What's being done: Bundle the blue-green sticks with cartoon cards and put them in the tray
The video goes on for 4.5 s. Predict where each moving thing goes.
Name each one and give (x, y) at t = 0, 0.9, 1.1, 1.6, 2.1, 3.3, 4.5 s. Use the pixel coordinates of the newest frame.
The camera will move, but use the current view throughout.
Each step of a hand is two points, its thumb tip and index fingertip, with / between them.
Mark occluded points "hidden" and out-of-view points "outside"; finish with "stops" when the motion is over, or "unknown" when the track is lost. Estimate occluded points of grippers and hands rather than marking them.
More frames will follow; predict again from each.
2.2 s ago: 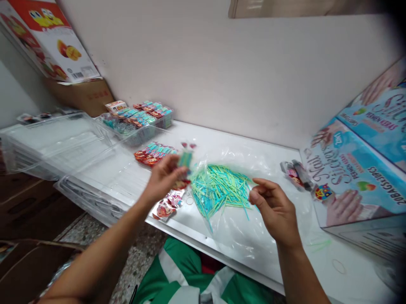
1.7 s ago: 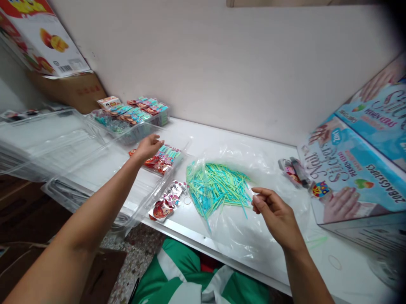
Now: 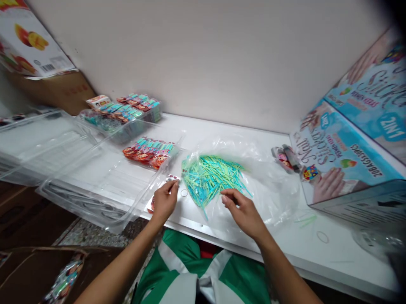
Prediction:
red-haired cartoon card: (164, 191) (201, 212) (201, 212) (197, 212) (195, 210) (196, 210) (208, 212)
small bunch of blue-green sticks: hidden hidden hidden hidden hidden (244, 180) (252, 186)
left hand: (180, 184)/(182, 182) (207, 193)/(206, 195) (206, 193)/(205, 195) (202, 192)/(203, 194) (198, 191)/(199, 193) (200, 191)/(201, 195) (213, 196)/(213, 197)
right hand: (223, 198)/(220, 193) (240, 193)/(240, 194) (235, 190)/(233, 191) (211, 186)/(217, 192) (236, 183)/(239, 183) (243, 181)/(244, 178) (252, 184)/(250, 185)

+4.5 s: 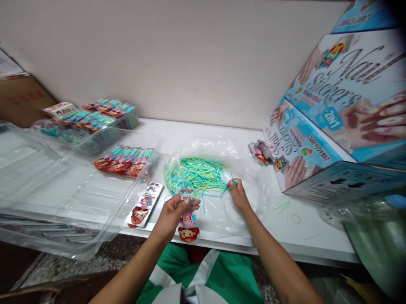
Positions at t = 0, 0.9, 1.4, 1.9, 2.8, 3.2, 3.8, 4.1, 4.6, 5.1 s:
red-haired cartoon card: (188, 218) (196, 209) (193, 215) (192, 215) (192, 216) (191, 217) (194, 205) (199, 207) (189, 234) (193, 237)
small bunch of blue-green sticks: (232, 183) (225, 193) (232, 177) (230, 180) (224, 183) (206, 198) (206, 198) (206, 205) (205, 202) (202, 203)
left hand: (192, 200)/(194, 200) (203, 192)/(203, 192) (200, 197)/(202, 198) (200, 197)/(202, 199) (201, 196)/(203, 199) (205, 200)/(202, 204) (199, 204)/(201, 202) (201, 208)/(205, 205) (208, 212)/(208, 219) (206, 204)/(207, 207)
right hand: (232, 181)/(230, 182) (223, 194)/(220, 197) (231, 181)/(233, 181) (231, 186)/(233, 182) (223, 187)/(225, 191) (212, 204)/(214, 205) (210, 207)/(211, 203) (215, 211)/(201, 195) (206, 202)/(197, 194) (208, 194)/(206, 196)

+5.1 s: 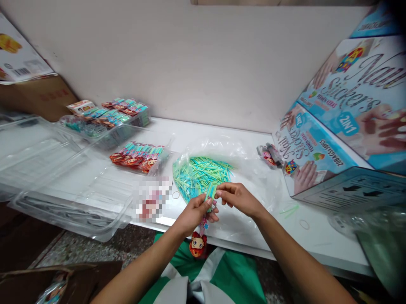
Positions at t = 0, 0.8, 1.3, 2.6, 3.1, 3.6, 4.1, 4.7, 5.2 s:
red-haired cartoon card: (201, 229) (204, 230) (205, 231) (205, 232) (205, 231) (199, 213) (198, 205) (121, 153) hidden
small bunch of blue-green sticks: (211, 198) (212, 199) (213, 200) (214, 202) (213, 201) (205, 196) (200, 198) hidden hidden
left hand: (215, 199)/(216, 203) (215, 199)/(216, 206) (215, 199)/(216, 205) (215, 200)/(217, 206) (214, 200)/(216, 206) (205, 197)/(208, 193) (199, 202)/(201, 201) (142, 143)/(135, 137) (170, 192)/(168, 186)
right hand: (217, 190)/(215, 192) (218, 195)/(215, 194) (218, 193)/(216, 192) (219, 194)/(215, 193) (217, 192)/(217, 192) (215, 196)/(217, 178) (216, 189)/(218, 170) (230, 184)/(229, 176) (218, 191)/(215, 188)

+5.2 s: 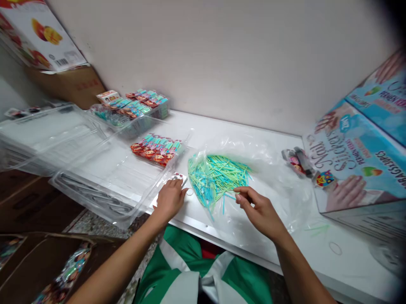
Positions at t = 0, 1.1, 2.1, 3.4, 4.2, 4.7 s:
red-haired cartoon card: (173, 186) (173, 191) (214, 214) (217, 182) (236, 178) (239, 189)
small bunch of blue-green sticks: hidden hidden hidden (244, 194) (241, 192) (246, 183)
left hand: (186, 189)/(184, 182) (182, 188)/(183, 189) (218, 201)/(218, 204) (224, 171)/(224, 171) (240, 168)/(240, 168) (238, 174)/(238, 179)
right hand: (239, 198)/(235, 192) (238, 204)/(234, 198) (250, 196)/(246, 197) (240, 191)/(243, 199) (239, 196)/(243, 202) (247, 190)/(246, 198)

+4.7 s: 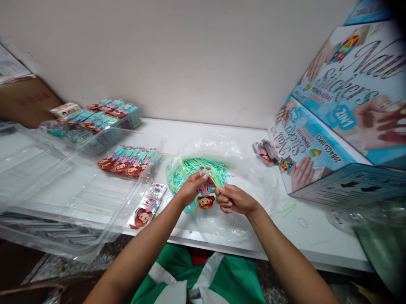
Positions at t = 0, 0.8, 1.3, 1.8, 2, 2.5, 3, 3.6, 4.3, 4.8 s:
red-haired cartoon card: (206, 191) (189, 194) (181, 205) (188, 188) (203, 190) (198, 201) (198, 213) (206, 222) (201, 202) (206, 202)
small bunch of blue-green sticks: (218, 182) (227, 195) (212, 194) (214, 196) (209, 197) (220, 190) (216, 188) (211, 191) (213, 198) (211, 200)
left hand: (209, 175)/(211, 179) (195, 178)/(197, 181) (184, 186)/(186, 190) (193, 172)/(194, 175) (209, 176)/(209, 179) (202, 182)/(201, 185) (204, 191)/(205, 191) (215, 193)/(214, 195) (207, 200)/(206, 200) (208, 206)/(212, 202)
right hand: (219, 188)/(220, 196) (232, 202)/(229, 203) (218, 196)/(216, 195) (215, 199)/(216, 200) (212, 204)/(211, 206) (216, 191)/(220, 201) (214, 193)/(221, 198) (206, 192)/(200, 199) (217, 205)/(222, 205) (216, 210)/(213, 201)

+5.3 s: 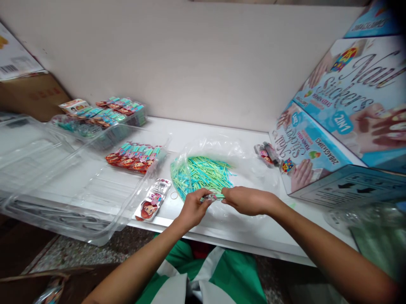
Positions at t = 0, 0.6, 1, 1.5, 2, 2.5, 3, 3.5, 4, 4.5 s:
red-haired cartoon card: (208, 198) (204, 230) (205, 229) (207, 229) (208, 231) (207, 231) (207, 231) (206, 231) (205, 230) (203, 230)
small bunch of blue-green sticks: (218, 195) (218, 201) (211, 195) (213, 198) (214, 201) stops
left hand: (213, 199)/(215, 197) (224, 206)/(224, 209) (217, 200)/(217, 200) (215, 199)/(215, 203) (217, 201)/(218, 204) (218, 200)/(219, 205) (218, 201)/(221, 204) (216, 200)/(221, 205) (216, 201)/(219, 207) (219, 205)/(219, 210)
right hand: (223, 203)/(226, 203) (218, 194)/(222, 199) (216, 192)/(217, 194) (220, 194)/(218, 197) (219, 192)/(216, 192) (219, 187)/(217, 194) (218, 188)/(216, 191) (221, 193)/(218, 193) (223, 190)/(222, 193) (217, 189)/(216, 192)

